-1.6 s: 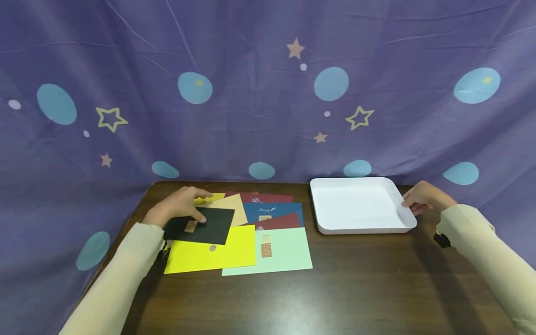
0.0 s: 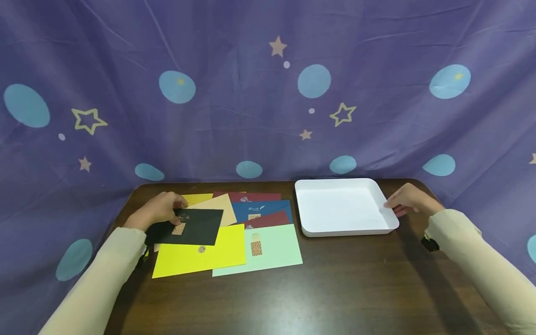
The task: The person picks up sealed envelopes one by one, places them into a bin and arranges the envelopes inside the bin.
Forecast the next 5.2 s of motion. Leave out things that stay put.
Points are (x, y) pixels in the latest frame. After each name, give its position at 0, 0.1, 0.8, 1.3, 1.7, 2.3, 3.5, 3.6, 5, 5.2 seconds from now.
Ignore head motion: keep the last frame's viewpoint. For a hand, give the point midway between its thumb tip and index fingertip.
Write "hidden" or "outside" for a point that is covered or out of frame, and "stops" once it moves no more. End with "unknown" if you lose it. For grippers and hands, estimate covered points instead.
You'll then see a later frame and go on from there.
dark green envelope: (185, 226) (185, 227) (185, 227) (185, 227) (185, 226) (180, 223) (183, 217) (185, 216) (209, 204) (215, 201)
left hand: (177, 216) (177, 216) (177, 216) (177, 217) (177, 216) (172, 211) (172, 199) (174, 199) (192, 189) (197, 186)

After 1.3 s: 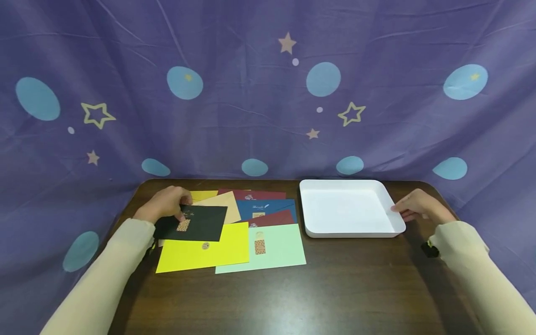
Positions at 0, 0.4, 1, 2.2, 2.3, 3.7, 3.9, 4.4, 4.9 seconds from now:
dark green envelope: (189, 223) (189, 222) (185, 220) (188, 213) (190, 213) (214, 201) (220, 198) (232, 189) (244, 186)
left hand: (182, 213) (182, 212) (177, 207) (178, 195) (179, 195) (197, 186) (203, 183) (209, 180) (219, 179)

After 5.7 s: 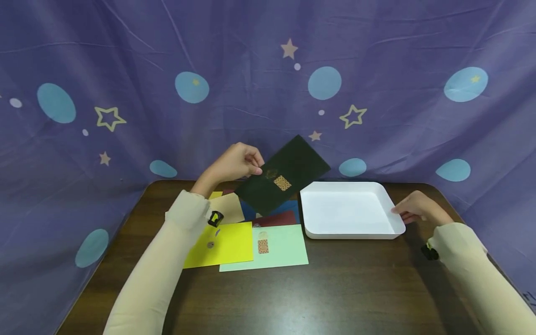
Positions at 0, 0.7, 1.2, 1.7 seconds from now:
dark green envelope: (281, 176) (315, 175) (332, 173) (348, 190)
left hand: (256, 170) (291, 166) (308, 165) (327, 177)

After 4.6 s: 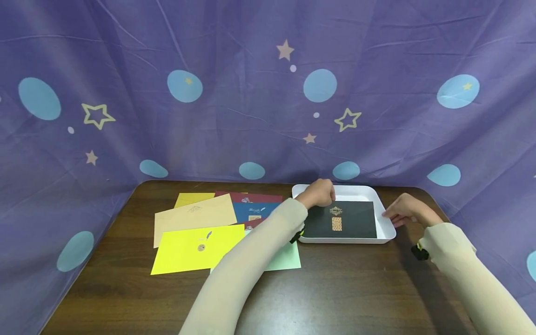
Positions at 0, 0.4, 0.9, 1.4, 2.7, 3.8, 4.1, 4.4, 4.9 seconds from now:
left hand: (324, 201) (325, 201) (323, 198) (319, 191) (246, 206) (208, 221) (207, 223) (206, 227) (202, 232)

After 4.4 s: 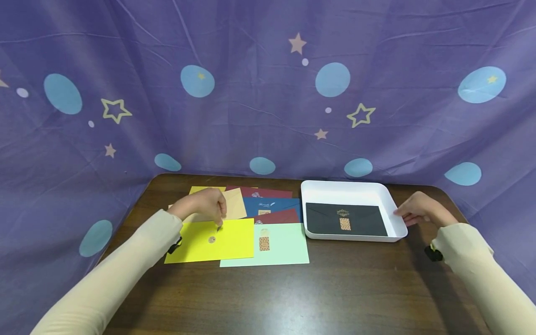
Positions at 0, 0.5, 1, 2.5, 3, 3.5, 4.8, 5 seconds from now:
left hand: (216, 220) (213, 225) (208, 229) (208, 230) (206, 229) (207, 224) (203, 214) (208, 216)

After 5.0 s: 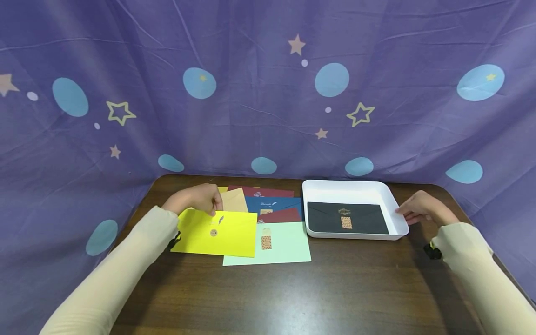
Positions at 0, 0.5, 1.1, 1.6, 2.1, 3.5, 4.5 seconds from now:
bright yellow envelope with round seal: (214, 233) (215, 232) (219, 232) (222, 230) (226, 225) (253, 196) (295, 173)
left hand: (210, 215) (211, 215) (213, 214) (214, 210) (215, 206) (234, 183) (274, 163)

